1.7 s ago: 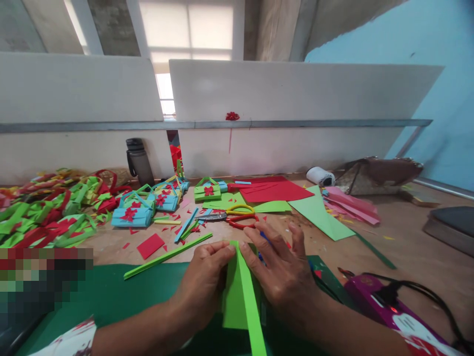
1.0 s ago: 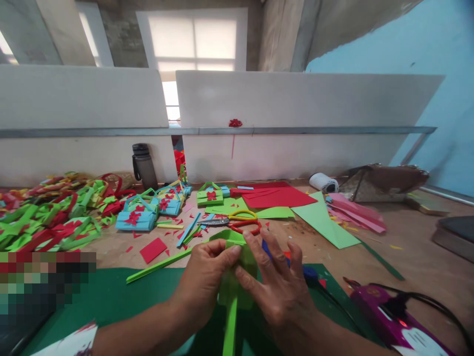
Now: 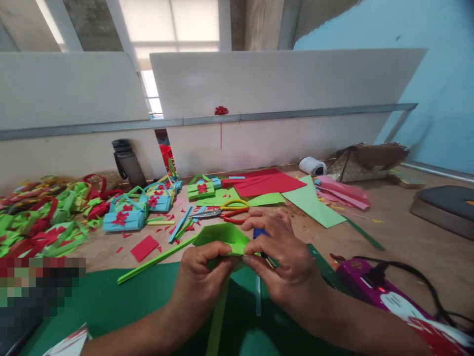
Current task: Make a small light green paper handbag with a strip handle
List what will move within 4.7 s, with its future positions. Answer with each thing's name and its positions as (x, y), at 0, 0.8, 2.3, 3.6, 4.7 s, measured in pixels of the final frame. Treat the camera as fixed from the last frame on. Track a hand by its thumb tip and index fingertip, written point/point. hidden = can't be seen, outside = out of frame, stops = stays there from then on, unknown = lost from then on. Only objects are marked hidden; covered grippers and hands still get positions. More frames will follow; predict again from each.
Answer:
light green folded paper bag body: (221, 240) (225, 245) (228, 239) (219, 228) (224, 231)
light green paper strip: (219, 311) (207, 320) (265, 284) (260, 269) (252, 266)
left hand: (237, 257)/(238, 274) (239, 261)/(239, 276) (231, 225)/(238, 233) (209, 213)/(226, 210) (203, 212)/(223, 207)
right hand: (248, 248)/(247, 260) (251, 253)/(249, 265) (251, 230)/(250, 230) (236, 252)/(246, 273) (238, 252)/(253, 275)

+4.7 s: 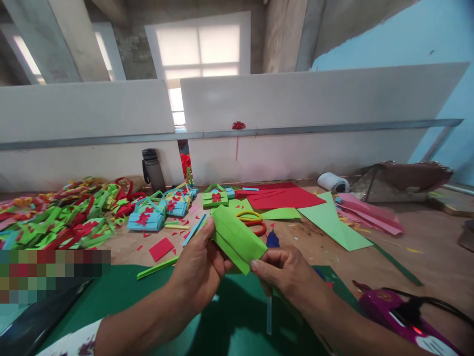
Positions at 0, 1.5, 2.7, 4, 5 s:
light green folded paper bag body: (237, 239) (231, 252) (234, 257) (233, 254) (215, 268)
light green paper strip: (264, 277) (248, 264) (250, 265) hidden hidden
left hand: (219, 219)/(238, 217) (215, 227)/(212, 231) (218, 229)/(216, 237) (235, 278)/(254, 277) unknown
right hand: (250, 262)/(265, 287) (254, 263)/(269, 280) (258, 264)/(270, 277) (255, 278)/(265, 282) (299, 241)/(293, 244)

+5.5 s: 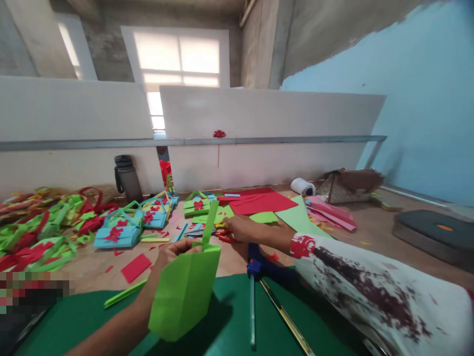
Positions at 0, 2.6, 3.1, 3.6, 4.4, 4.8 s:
light green folded paper bag body: (185, 291) hidden (168, 296) (200, 304) (214, 319) (215, 319)
scissors with red and yellow handles: (216, 230) (249, 272) (239, 260) (236, 322) stops
right hand: (224, 234)/(222, 226) (255, 308)/(243, 292) (235, 267)/(229, 254) unknown

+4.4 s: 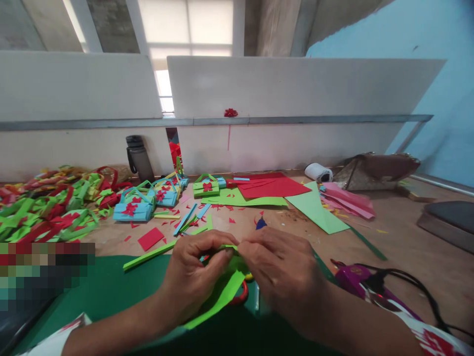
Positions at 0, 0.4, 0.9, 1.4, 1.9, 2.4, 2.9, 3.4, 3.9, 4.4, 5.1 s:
light green folded paper bag body: (224, 287) (225, 287) (227, 298) (227, 288) (226, 286) (228, 296) (230, 293) (231, 286) (237, 273) (227, 284) (227, 277)
left hand: (232, 251)/(240, 256) (232, 252)/(241, 258) (233, 257)/(245, 259) (238, 254)/(247, 262) (238, 252)/(245, 258) (234, 258)/(238, 265) (234, 255)/(242, 262) (231, 252)/(238, 258) (229, 254)/(241, 242) (229, 248)/(248, 248) (223, 247)/(241, 247)
right hand: (247, 251)/(239, 260) (243, 254)/(236, 259) (241, 255)/(241, 263) (242, 249)/(246, 259) (245, 250)/(246, 263) (249, 259)/(245, 272) (244, 256)/(247, 268) (247, 256)/(247, 264) (255, 241)/(253, 251) (255, 244)/(249, 257) (258, 247)/(247, 257)

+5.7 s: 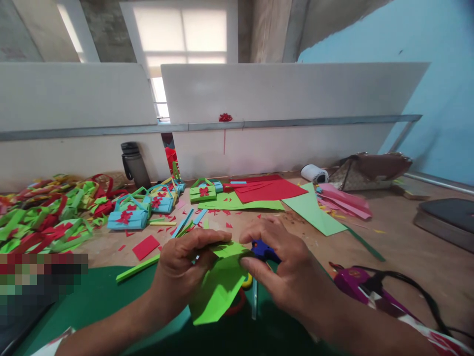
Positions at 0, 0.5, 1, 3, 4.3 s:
light green folded paper bag body: (221, 283) (222, 288) (221, 284) (220, 288) (209, 243)
left hand: (213, 251)/(228, 239) (218, 253)/(233, 248) (212, 252)/(214, 256) (228, 279)/(235, 253) (202, 228)/(211, 222)
right hand: (250, 255)/(245, 252) (245, 256)/(241, 257) (246, 246)/(244, 250) (270, 226)/(265, 215) unknown

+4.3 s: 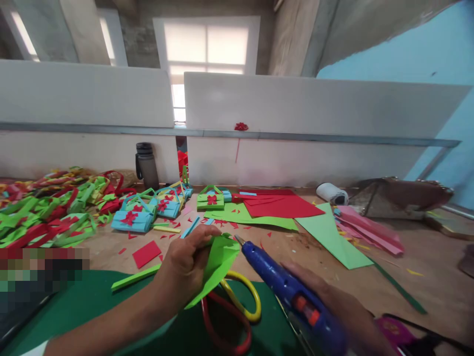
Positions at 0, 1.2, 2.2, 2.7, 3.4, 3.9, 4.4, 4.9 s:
light green folded paper bag body: (217, 265) (222, 285) (225, 287) (224, 290) (226, 293) (229, 339) (234, 347) (236, 353)
blue hot glue gun: hidden (280, 301) (281, 301) (280, 304) (279, 266) (296, 289) hidden hidden
left hand: (210, 245)/(221, 240) (219, 258)/(232, 252) (223, 261)/(234, 257) (222, 263)/(233, 258) (217, 262)/(233, 257) (225, 289)/(251, 298) (231, 296)/(254, 304) (231, 299)/(256, 305)

